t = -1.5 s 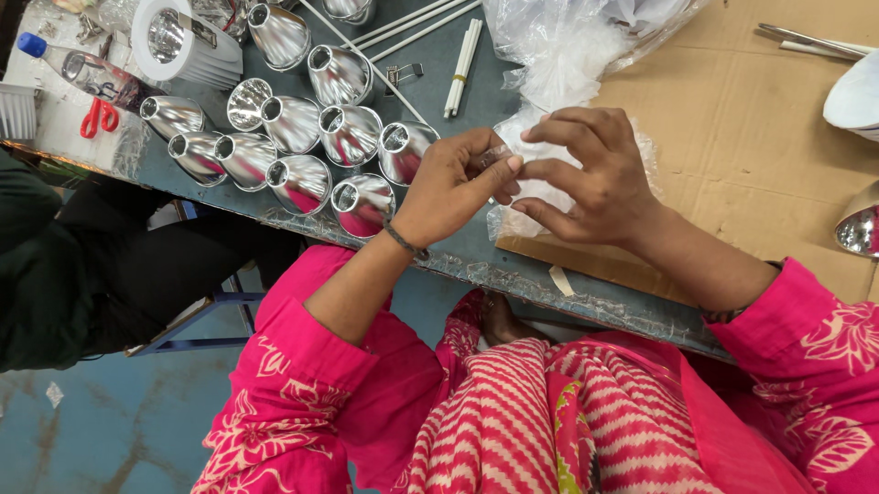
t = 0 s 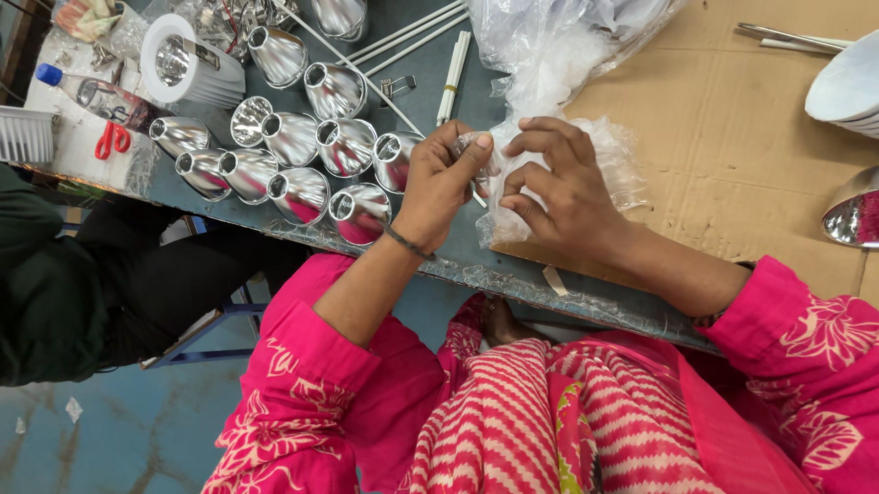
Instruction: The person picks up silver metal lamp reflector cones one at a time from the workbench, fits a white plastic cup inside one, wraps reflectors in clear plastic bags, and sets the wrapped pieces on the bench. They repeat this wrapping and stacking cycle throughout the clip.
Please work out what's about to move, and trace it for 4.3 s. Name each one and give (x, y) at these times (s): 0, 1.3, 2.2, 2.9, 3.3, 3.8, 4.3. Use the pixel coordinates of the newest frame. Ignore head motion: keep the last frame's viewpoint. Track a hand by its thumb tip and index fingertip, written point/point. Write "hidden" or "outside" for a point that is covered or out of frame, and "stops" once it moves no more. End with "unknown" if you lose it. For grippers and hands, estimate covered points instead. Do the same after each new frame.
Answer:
left hand: (486, 139)/(484, 156) (503, 163)/(493, 175) (485, 171)/(485, 185) (485, 157)/(476, 170) (486, 143)/(479, 153) (476, 146)/(469, 159) (486, 148)/(480, 162)
right hand: (502, 201)/(516, 190) (494, 202)/(505, 169) (510, 176)/(522, 158) (534, 168)/(500, 165) (501, 206)/(504, 188) (498, 199)/(502, 172) (490, 206)/(493, 196)

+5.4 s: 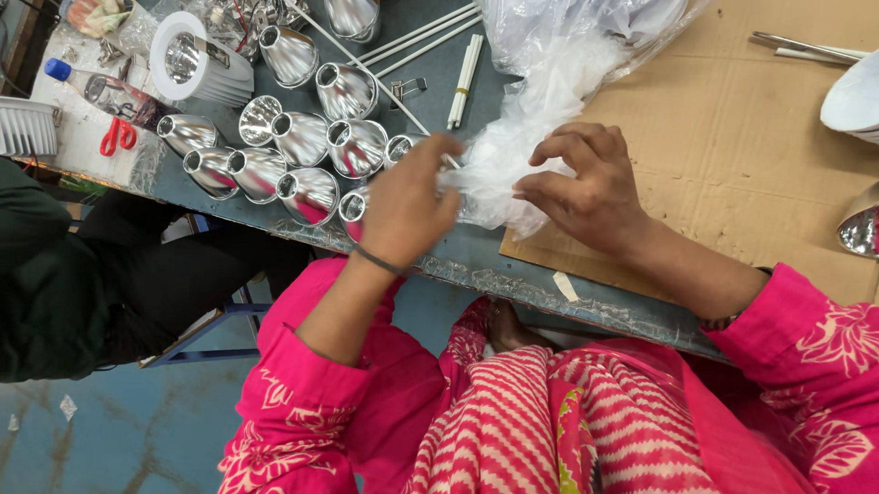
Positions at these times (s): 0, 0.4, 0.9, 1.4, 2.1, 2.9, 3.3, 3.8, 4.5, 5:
silver reflector cone: (861, 226) (861, 226) (861, 226) (861, 226) (861, 226) (861, 226) (861, 226) (861, 226) (861, 226) outside
crumpled clear plastic bag: (511, 162) (511, 162) (511, 162) (511, 162) (511, 162) (527, 157) (533, 164) (536, 164) (534, 145) (534, 145)
left hand: (452, 185)/(455, 160) (507, 187)/(521, 158) (468, 116)/(473, 111) (516, 157)/(507, 146) (473, 115)/(469, 114) (494, 123)/(508, 134) (519, 170)/(505, 165) (512, 179)/(510, 167) (543, 185)/(548, 139) (807, 221)/(871, 198)
right hand: (520, 194)/(526, 187) (522, 199)/(523, 192) (520, 202)/(519, 196) (521, 200)/(523, 194) (531, 179)/(541, 172) (553, 156)/(559, 134) (578, 149)/(550, 140) (554, 147)/(556, 137) unknown

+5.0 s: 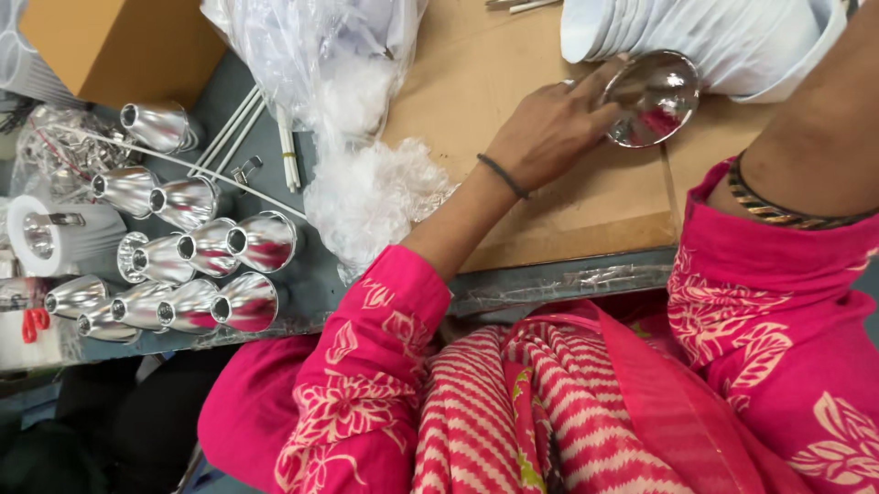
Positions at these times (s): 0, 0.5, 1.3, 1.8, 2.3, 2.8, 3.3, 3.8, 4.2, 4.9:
silver reflector cone: (651, 99) (369, 233) (336, 250) (332, 223) (314, 240) (311, 246) (314, 247) (305, 253) (318, 258) (335, 256)
clear plastic lens disc: hidden hidden (352, 217) (330, 196) (338, 212) (333, 228) (332, 233) (328, 238) (340, 240) (359, 243)
left hand: (605, 131)/(635, 90) (412, 278)/(368, 259) (372, 274)/(356, 214) (354, 239)/(343, 181) (353, 251)/(325, 177) (362, 260)/(334, 183) (368, 255)/(341, 187) (360, 264)/(332, 189) (364, 259)/(310, 194) (383, 254)/(327, 212)

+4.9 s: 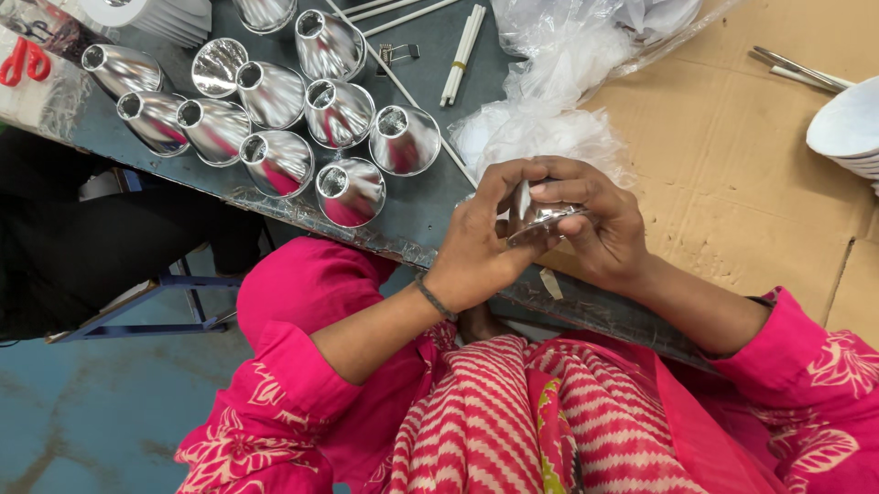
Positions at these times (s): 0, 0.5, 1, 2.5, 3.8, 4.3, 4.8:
silver reflector cone: (536, 215) (550, 184) (558, 228) (602, 172) hidden hidden hidden
clear plastic lens disc: (547, 214) (553, 181) (561, 228) (609, 172) hidden hidden hidden
left hand: (556, 236)/(536, 168) (560, 213)/(528, 135) (563, 241)/(543, 182) (579, 184)/(569, 138) unknown
right hand: (565, 220)/(542, 193) (597, 209)/(578, 144) (574, 213)/(566, 182) (658, 161)/(594, 162) (621, 155)/(558, 146) (605, 160)/(555, 148) (588, 202)/(556, 179)

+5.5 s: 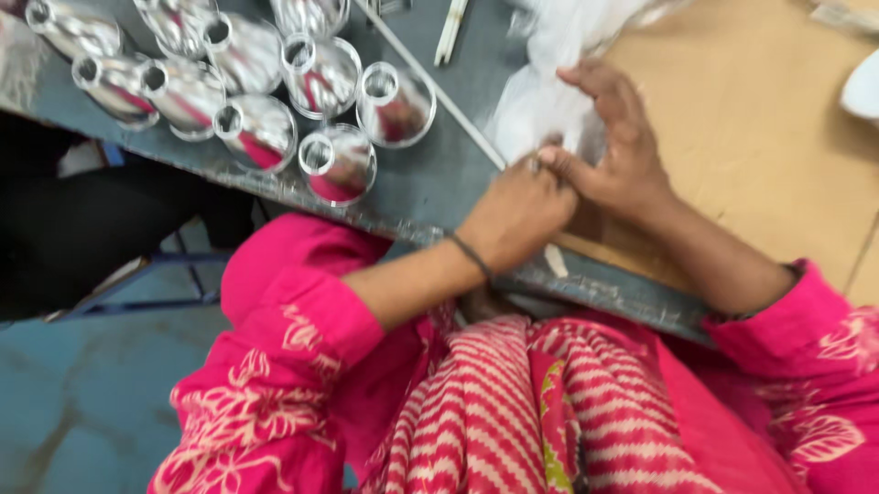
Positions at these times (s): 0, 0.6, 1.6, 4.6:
crumpled clear plastic bag: (552, 110) (608, 107) (610, 70) (567, 115)
left hand: (552, 205)/(570, 176) (576, 165)/(560, 81) (522, 149)/(516, 121) (542, 206)/(539, 173)
right hand: (566, 147)/(580, 85) (627, 106)/(614, 57) (707, 34)/(705, 8) (674, 30)/(716, 10)

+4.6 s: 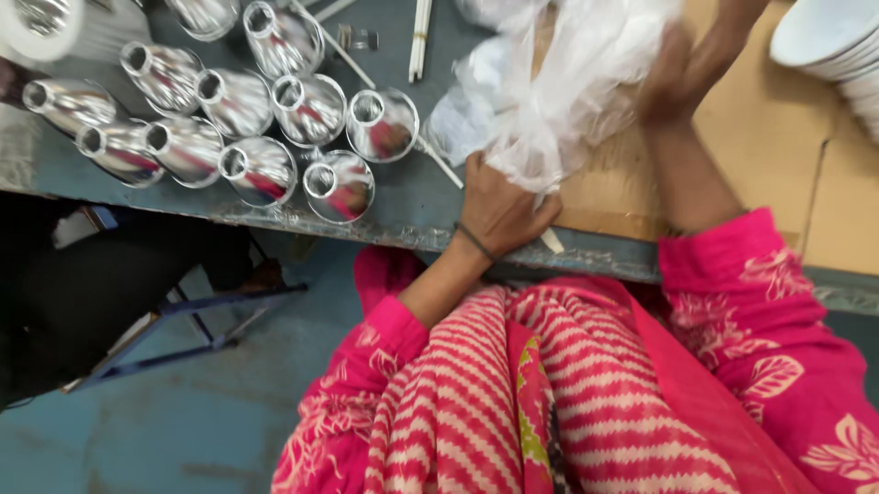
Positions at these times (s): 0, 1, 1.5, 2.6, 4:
crumpled clear plastic bag: (566, 99) (533, 106) (514, 107) (531, 116) (509, 134)
left hand: (553, 191)/(545, 159) (507, 185)/(467, 129) (427, 128)/(441, 142) (456, 138)/(459, 136) (447, 163)/(439, 147)
right hand: (657, 3)/outside (553, 102)/(537, 72) (541, 145)/(522, 131) (537, 145)/(543, 134) (523, 161)/(509, 138)

